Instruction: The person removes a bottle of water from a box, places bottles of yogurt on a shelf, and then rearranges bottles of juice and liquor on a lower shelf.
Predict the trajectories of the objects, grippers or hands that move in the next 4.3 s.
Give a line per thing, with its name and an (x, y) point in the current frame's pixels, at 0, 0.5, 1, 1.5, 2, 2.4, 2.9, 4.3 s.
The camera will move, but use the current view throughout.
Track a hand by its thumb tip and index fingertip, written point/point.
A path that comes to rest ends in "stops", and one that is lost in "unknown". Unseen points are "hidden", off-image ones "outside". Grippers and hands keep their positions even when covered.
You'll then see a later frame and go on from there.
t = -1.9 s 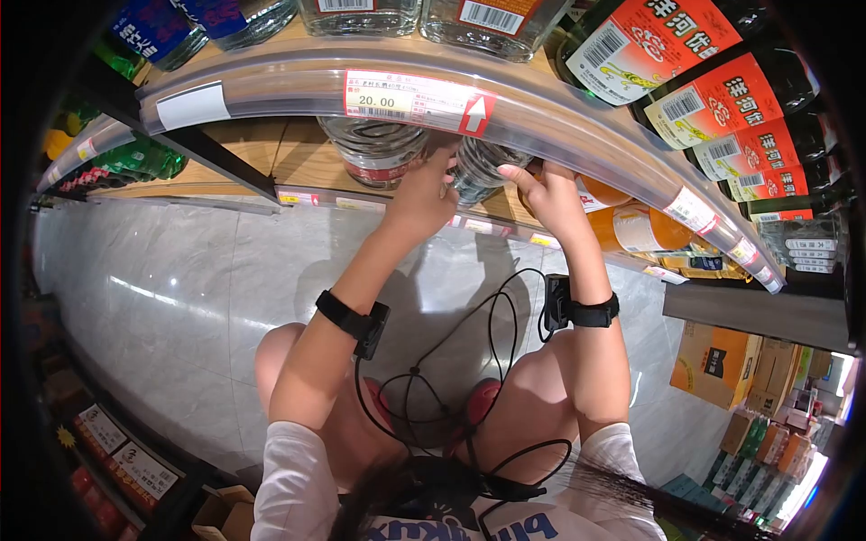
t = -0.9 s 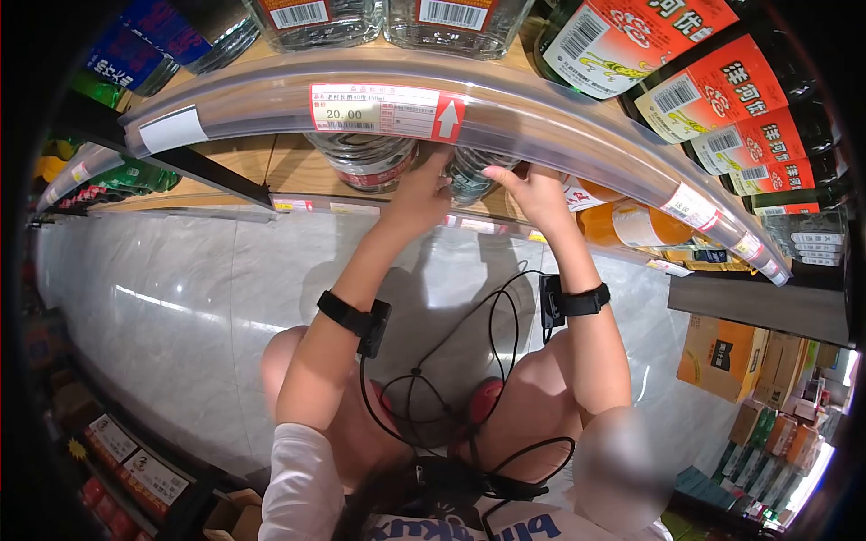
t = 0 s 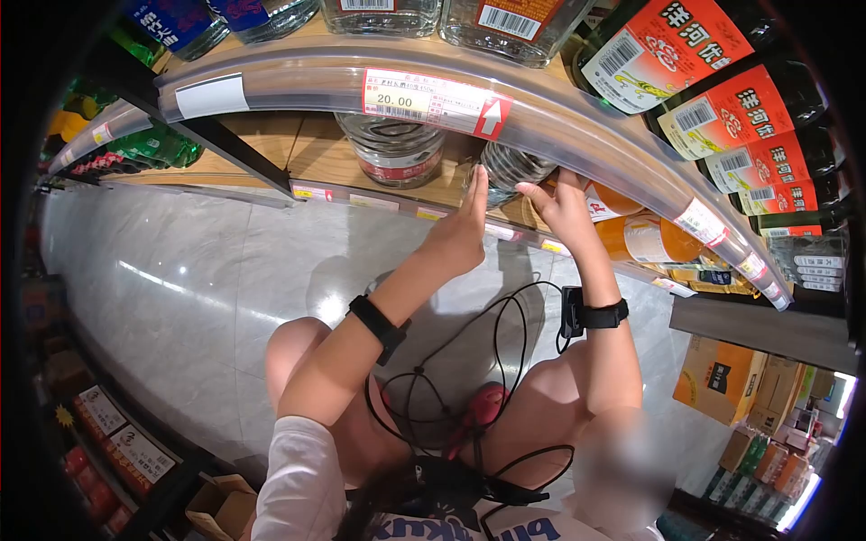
left hand: (472, 229)/(477, 171) (452, 226)/(475, 169) (453, 220)/(475, 167) (457, 214)/(470, 157) (472, 203)/(477, 155) (479, 217)/(475, 165) (489, 247)/(491, 192) (529, 203)/(528, 200)
right hand: (520, 184)/(543, 161) (526, 188)/(552, 156) (524, 185)/(548, 163) (524, 182)/(543, 163) (527, 186)/(545, 167) (530, 186)/(552, 164) (527, 187)/(555, 161) (533, 186)/(561, 157)

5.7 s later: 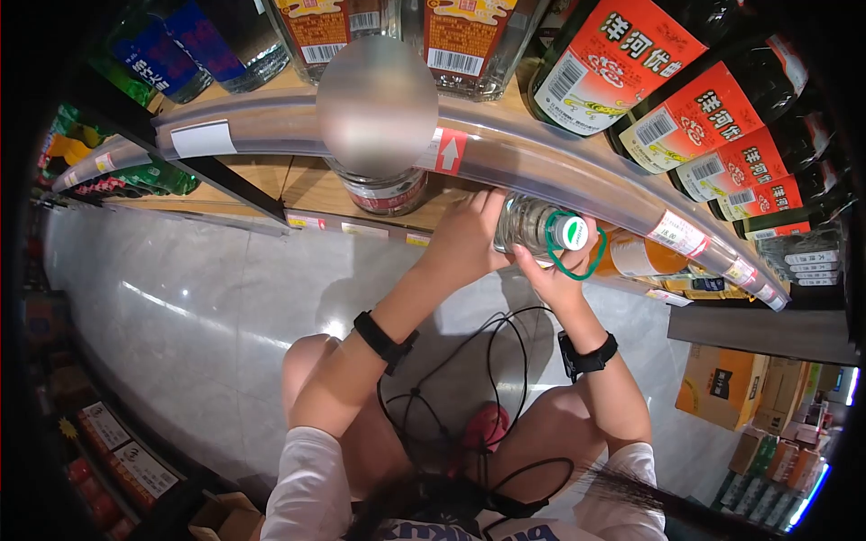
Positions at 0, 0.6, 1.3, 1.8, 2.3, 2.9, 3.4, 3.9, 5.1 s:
clear water bottle with green label and handle: (530, 227) (531, 252) (526, 259) (519, 255) (512, 248) (497, 205) (486, 210) (492, 215) hidden
left hand: (515, 252)/(509, 183) (518, 280)/(527, 225) (514, 287)/(529, 234) (506, 280)/(515, 226) (471, 269)/(484, 222) (431, 279)/(433, 258) (423, 294)/(422, 269) (417, 296)/(417, 266) (361, 136)/(383, 121)
right hand: (512, 250)/(578, 203) (535, 287)/(579, 240) (535, 299)/(575, 257) (529, 282)/(561, 247) (527, 268)/(561, 237) (522, 197)/(540, 183) (509, 178)/(516, 168) (487, 188)/(501, 169) (492, 184)/(525, 157)

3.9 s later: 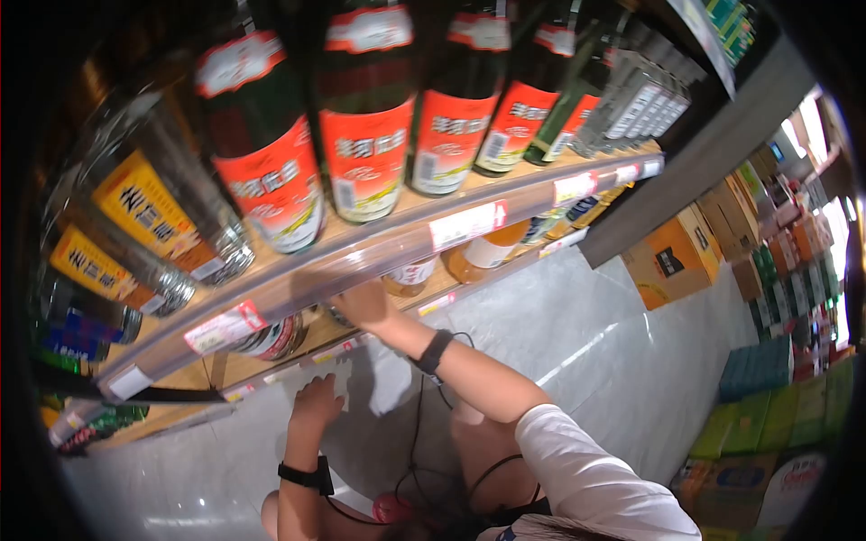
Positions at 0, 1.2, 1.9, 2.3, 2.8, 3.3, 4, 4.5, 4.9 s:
clear water bottle with green label and handle: (341, 311) hidden hidden (328, 324) (316, 330) (327, 316) stops
left hand: (343, 401)/(329, 378) (204, 336)/(217, 309) (235, 333)/(263, 332) (323, 320)/(299, 305) (356, 277)/(331, 263) (352, 296)/(333, 287) unknown
right hand: (322, 296)/(325, 272) (320, 292)/(331, 254) (331, 301)/(330, 287) (323, 289)/(334, 272) (344, 278)/(350, 267) (341, 291)/(341, 269) (326, 287)/(341, 254) stops

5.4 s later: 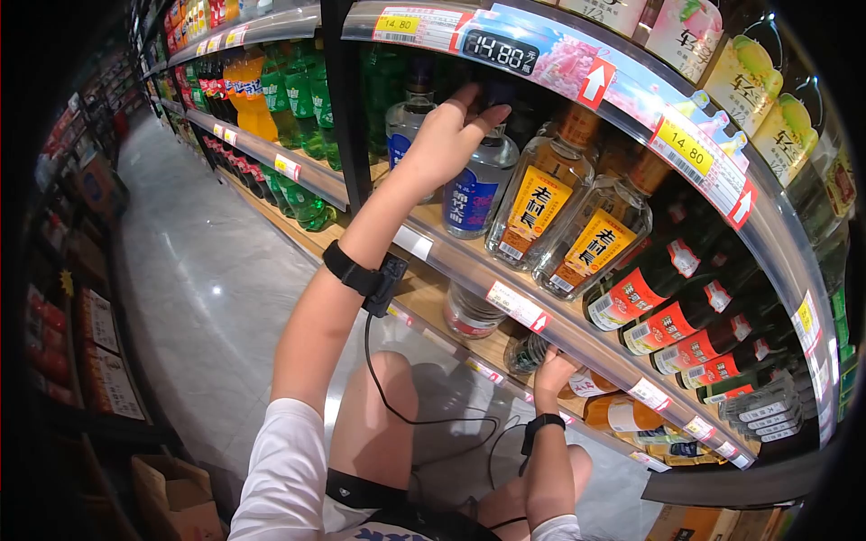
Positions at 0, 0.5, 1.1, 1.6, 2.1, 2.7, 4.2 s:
clear water bottle with green label and handle: (530, 352) (530, 353) (528, 353) (528, 355) (530, 357) (544, 356) (550, 369)
left hand: (506, 114)/(478, 93) (504, 166)/(497, 133) (497, 306)/(496, 284) (503, 301)/(503, 288) (490, 299)/(490, 284) (483, 294)/(485, 278) (468, 302)/(473, 288)
right hand: (553, 342)/(573, 336) (551, 342)/(574, 337) (549, 340)/(568, 334) (548, 340)/(564, 334) (545, 340)/(567, 334) (550, 341)/(569, 337) (588, 391)/(621, 390)

